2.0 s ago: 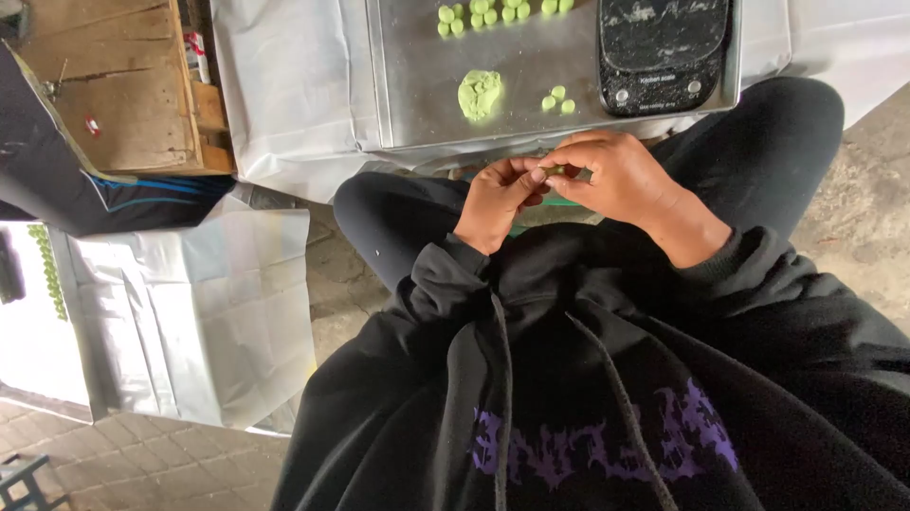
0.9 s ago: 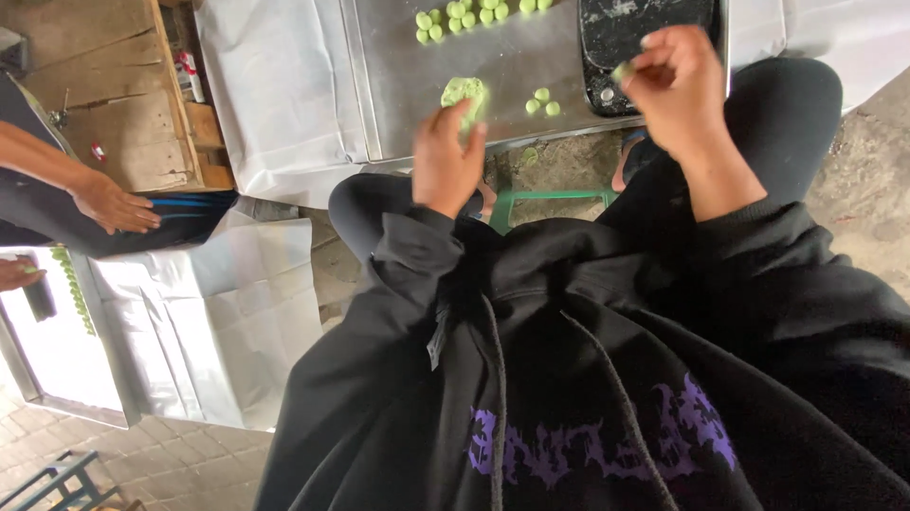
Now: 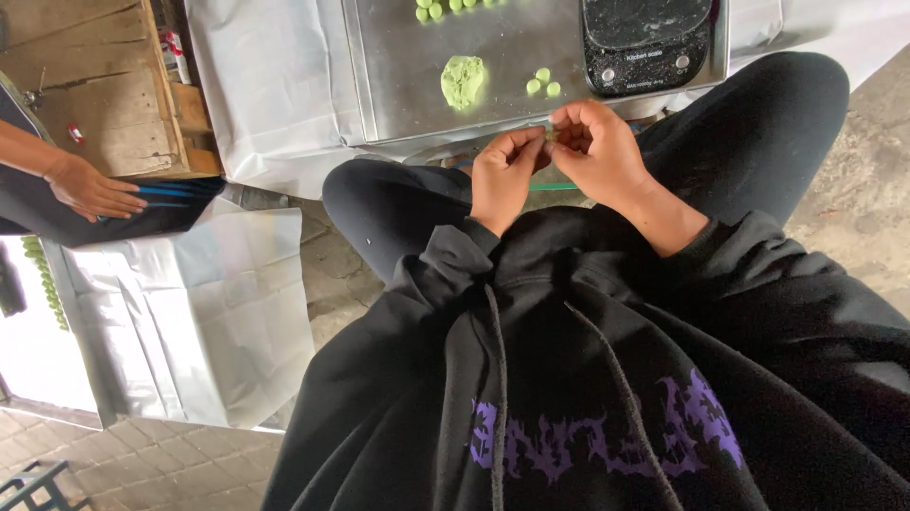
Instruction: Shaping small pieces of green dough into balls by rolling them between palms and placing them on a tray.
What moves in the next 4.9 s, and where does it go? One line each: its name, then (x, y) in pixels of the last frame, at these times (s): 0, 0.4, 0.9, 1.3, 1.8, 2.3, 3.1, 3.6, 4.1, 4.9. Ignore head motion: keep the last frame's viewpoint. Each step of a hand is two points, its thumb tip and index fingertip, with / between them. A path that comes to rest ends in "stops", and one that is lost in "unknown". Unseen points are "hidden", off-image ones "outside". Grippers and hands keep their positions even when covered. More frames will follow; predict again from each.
small green dough piece: (550, 135) (548, 141) (546, 147) (546, 147) (554, 151) (622, 57) (562, 116) (556, 130) (551, 143) (550, 143)
left hand: (537, 139)/(544, 131) (537, 140)/(539, 135) (531, 144)/(537, 142) (537, 148)/(542, 145) (540, 150)/(544, 148) (499, 117)/(499, 107) (541, 124)/(540, 99) (541, 137)/(546, 130) (540, 141)/(548, 135) (539, 143)/(546, 138)
right hand: (554, 143)/(555, 117) (549, 143)/(541, 136) (545, 155)/(547, 137) (549, 151)/(548, 139) (549, 162)/(549, 140) (618, 64)/(626, 46) (561, 120)/(562, 119) (558, 135)/(552, 126) (554, 152)/(549, 130) (550, 149)/(547, 132)

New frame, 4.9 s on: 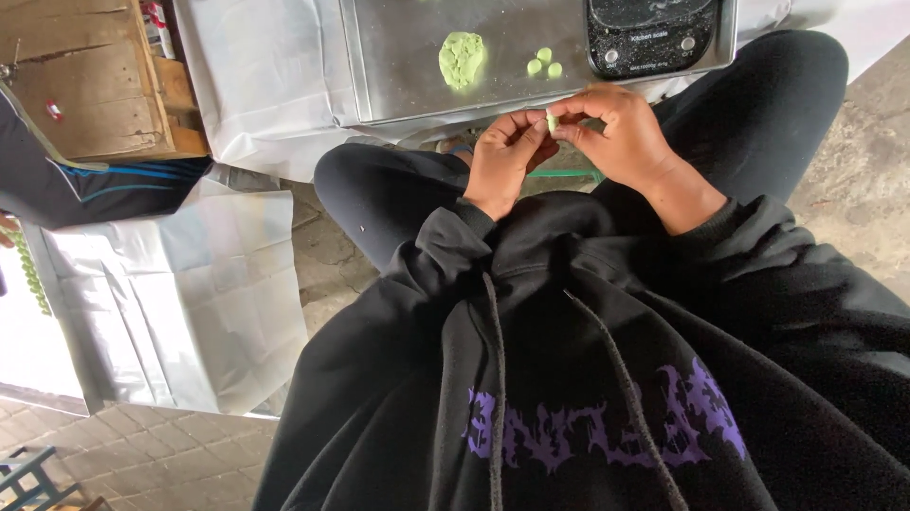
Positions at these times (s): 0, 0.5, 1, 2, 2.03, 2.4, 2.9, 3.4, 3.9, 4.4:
small green dough piece: (552, 124) (557, 121) (555, 115) (553, 119) (554, 119) (552, 120) (558, 117) (568, 98) (577, 92) (577, 90)
left hand: (541, 123)/(547, 118) (544, 128)/(547, 120) (547, 128)/(548, 116) (544, 126)/(547, 116) (543, 126)/(546, 114) (541, 130)/(541, 111) (543, 132)/(544, 110) (506, 121)/(512, 112) (447, 80)/(465, 48) (461, 69)/(464, 62)
right hand: (552, 130)/(549, 112) (553, 132)/(554, 116) (555, 123)/(557, 105) (562, 130)/(559, 107) (563, 128)/(561, 108) (571, 119)/(567, 112) (559, 121)/(561, 113) (573, 102)/(569, 84) (582, 97)/(579, 85) (581, 96)/(576, 81)

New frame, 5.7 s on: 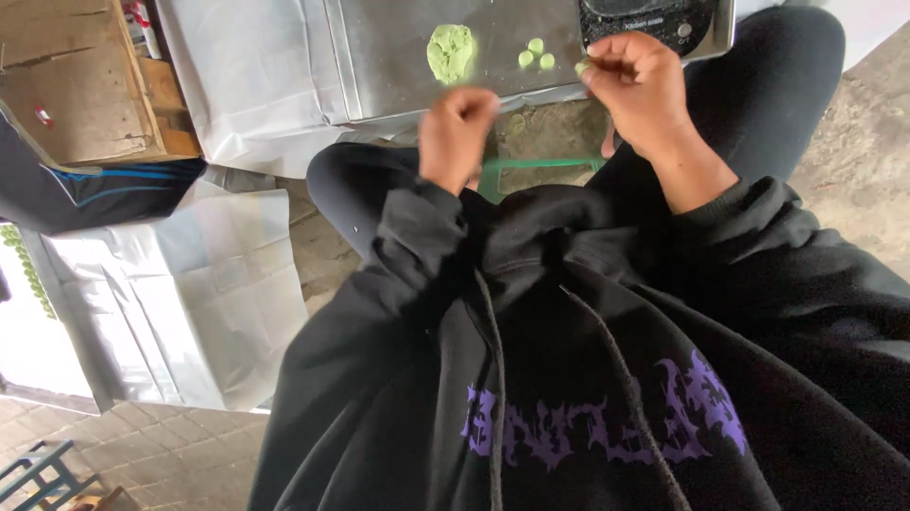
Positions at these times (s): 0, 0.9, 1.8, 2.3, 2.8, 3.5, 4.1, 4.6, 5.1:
small green dough piece: (582, 68) (569, 88) (548, 136) (537, 139) (537, 141) (540, 143) (533, 140) (550, 146) (535, 139)
left hand: (493, 104)/(493, 99) (478, 85)/(479, 59) (537, 143)/(540, 138) (527, 145)/(529, 135) (528, 146)/(536, 144) (529, 147)/(538, 135) (522, 144)/(524, 133) (536, 163)/(543, 140) (521, 142)/(531, 140)
right hand: (586, 69)/(590, 55) (575, 88)/(580, 70) (550, 142)/(557, 123) (555, 142)/(544, 102) (545, 149)/(539, 117) (545, 152)/(551, 110) (539, 149)/(546, 110) (543, 150)/(557, 118) (542, 145)/(549, 109)

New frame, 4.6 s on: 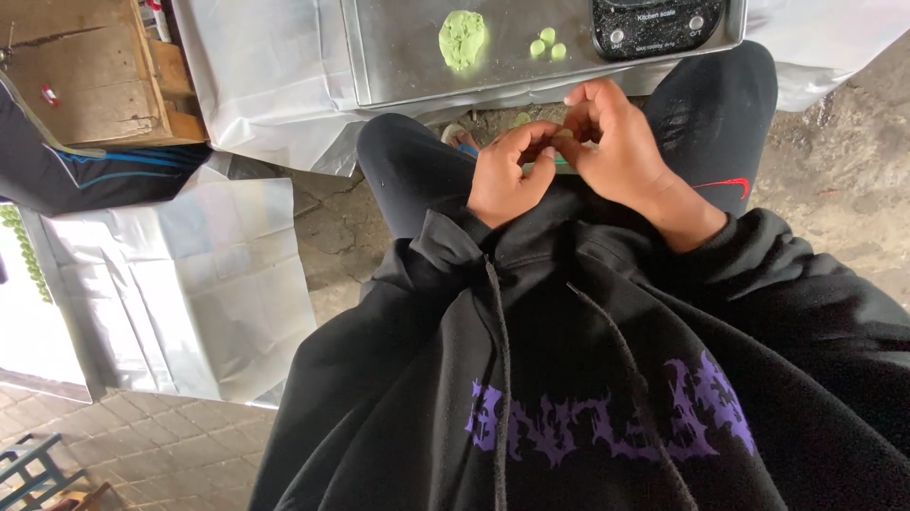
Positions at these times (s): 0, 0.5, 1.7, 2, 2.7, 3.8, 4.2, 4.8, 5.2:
left hand: (549, 150)/(556, 128) (534, 129)/(544, 128) (553, 138)/(554, 137) (544, 135)/(546, 121) (547, 142)/(551, 128) (552, 138)/(559, 124) (535, 134)/(550, 118) (539, 138)/(550, 156) (543, 138)/(552, 130)
right hand: (555, 138)/(571, 105) (556, 131)/(565, 94) (558, 144)/(574, 115) (557, 143)/(570, 106) (560, 137)/(561, 117) (565, 140)/(566, 108) (550, 143)/(544, 114) (555, 136)/(557, 128) (543, 153)/(566, 125)

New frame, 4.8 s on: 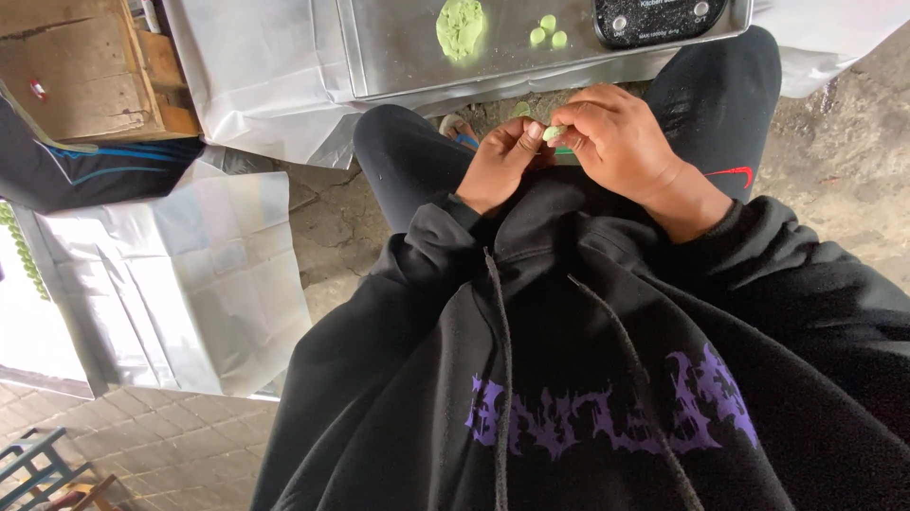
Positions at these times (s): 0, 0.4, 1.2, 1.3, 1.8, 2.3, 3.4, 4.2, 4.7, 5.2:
left hand: (539, 129)/(550, 148) (543, 130)/(552, 121) (535, 126)/(541, 117) (540, 125)/(548, 117) (548, 131)/(558, 121) (529, 125)/(537, 108) (539, 134)/(549, 118) (538, 136)/(551, 117) (530, 129)/(546, 120) (531, 131)/(551, 151)
right hand: (555, 128)/(558, 119) (543, 145)/(567, 116) (552, 127)/(551, 120) (553, 127)/(558, 111) (564, 128)/(563, 103) (555, 135)/(549, 114) (554, 127)/(553, 116) (548, 130)/(553, 109) (539, 142)/(538, 115) (540, 141)/(553, 129)

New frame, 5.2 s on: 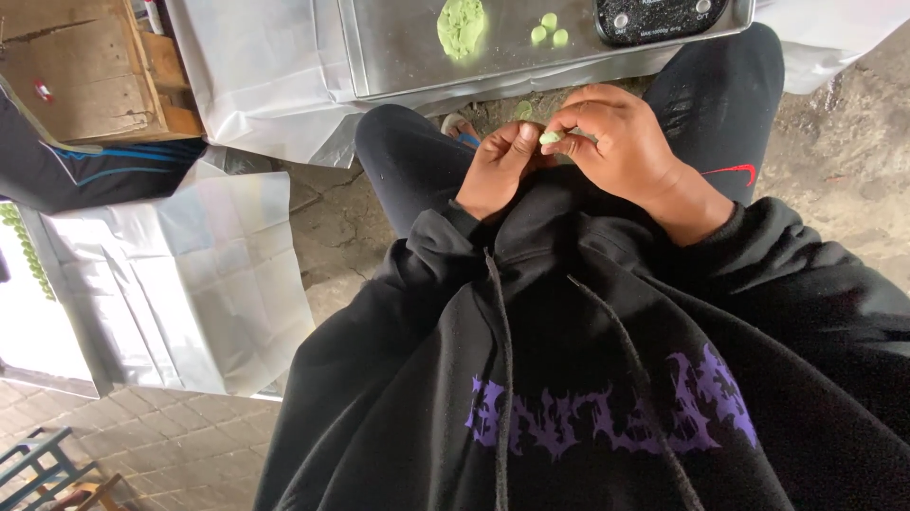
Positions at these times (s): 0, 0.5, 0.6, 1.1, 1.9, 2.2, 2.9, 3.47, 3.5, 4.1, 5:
small green dough piece: (549, 138) (552, 128) (551, 124) (544, 127) (541, 135) (542, 138) (550, 124) (553, 135) (552, 134) (548, 127) (551, 119)
left hand: (531, 130)/(552, 149) (537, 130)/(550, 119) (540, 133)/(549, 119) (538, 128)/(544, 120) (529, 129)/(538, 134) (530, 128)/(541, 139) (538, 132)/(545, 121) (548, 141)/(552, 118) (546, 138)/(550, 118) (544, 135)/(551, 120) (535, 140)/(545, 111)
right hand: (541, 140)/(553, 128) (552, 135)/(555, 120) (555, 129)/(556, 119) (550, 131)/(558, 94) (553, 140)/(547, 117) (546, 138)/(538, 117) (546, 133)/(555, 114) (559, 123)/(564, 127) (557, 121)/(561, 128) (554, 132)/(560, 113) (549, 124)/(551, 104)

